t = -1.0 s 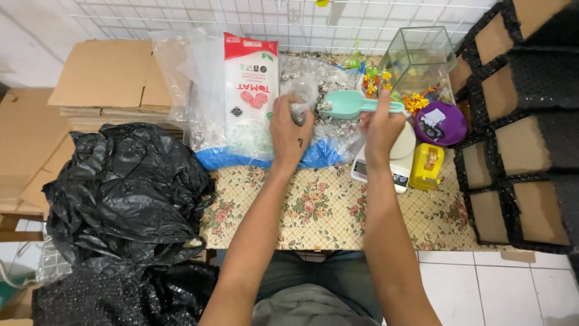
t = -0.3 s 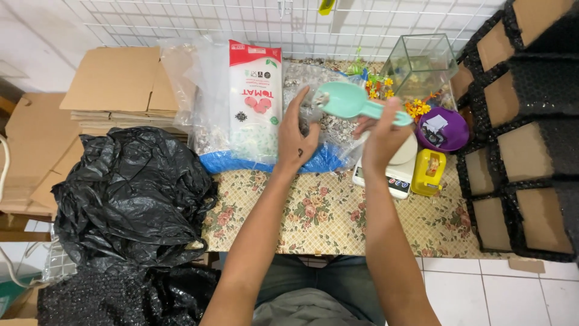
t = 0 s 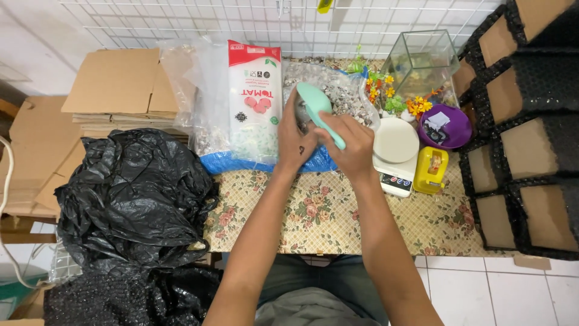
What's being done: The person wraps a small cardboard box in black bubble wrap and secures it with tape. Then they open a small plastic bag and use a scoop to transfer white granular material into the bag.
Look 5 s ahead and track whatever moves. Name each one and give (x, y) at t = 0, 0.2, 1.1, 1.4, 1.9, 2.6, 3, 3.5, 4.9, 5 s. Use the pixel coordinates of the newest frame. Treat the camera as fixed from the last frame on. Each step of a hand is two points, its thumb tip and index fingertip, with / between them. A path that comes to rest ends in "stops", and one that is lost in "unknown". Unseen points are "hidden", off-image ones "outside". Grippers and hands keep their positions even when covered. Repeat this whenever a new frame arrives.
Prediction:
mint green plastic scoop: (318, 109) (326, 103) (353, 109) (352, 106) (348, 112) (372, 105) (334, 100) (319, 94) (358, 111) (366, 110)
small clear plastic bag: (304, 110) (307, 111) (288, 99) (295, 103) (304, 105) (305, 106) (304, 107) stops
left hand: (317, 128)/(298, 87) (313, 121)/(299, 82) (288, 108)/(282, 108) (305, 112)/(291, 91) (311, 112)/(301, 102) (304, 105)/(306, 89) (305, 115)/(303, 83) (302, 108)/(295, 84) (313, 109)/(308, 105) (313, 109)/(312, 104)
right hand: (313, 127)/(316, 115) (326, 130)/(329, 112) (359, 111)/(375, 100) (364, 112)/(366, 99) (354, 112)/(360, 105) (384, 116)/(387, 103) (346, 106)/(349, 91) (336, 101)/(321, 98) (372, 117)/(372, 108) (379, 117)/(380, 106)

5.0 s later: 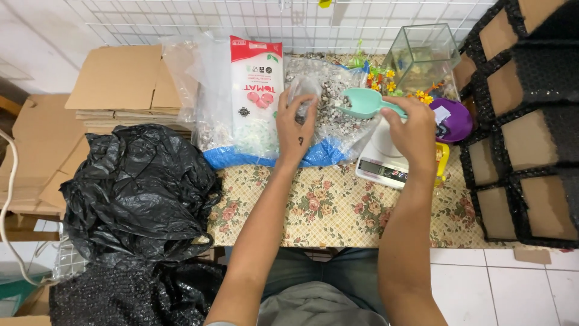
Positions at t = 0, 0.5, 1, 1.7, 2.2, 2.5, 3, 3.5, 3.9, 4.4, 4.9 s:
mint green plastic scoop: (368, 103) (359, 92) (321, 88) (360, 85) (340, 116) (330, 107) (356, 102) (381, 87) (349, 89) (324, 83) (323, 92)
small clear plastic bag: (304, 98) (308, 98) (306, 101) (307, 92) (303, 96) (296, 92) (301, 95) (318, 102) (312, 101) (307, 102) (304, 102)
left hand: (316, 102)/(315, 98) (306, 110)/(306, 77) (316, 116)/(292, 69) (327, 118)/(313, 85) (307, 115)/(308, 80) (303, 114)/(299, 84) (304, 111)/(305, 99) (325, 114)/(320, 110) (314, 113)/(309, 76) (315, 119)/(296, 74) (302, 110)/(305, 100)
right hand: (381, 110)/(382, 99) (374, 99)/(375, 85) (332, 103)/(322, 95) (365, 91)/(375, 81) (347, 109)/(353, 106) (340, 105)/(344, 101) (370, 104)/(368, 95) (400, 93)/(400, 82) (365, 97)/(362, 85) (339, 97)/(327, 94) (329, 109)/(342, 98)

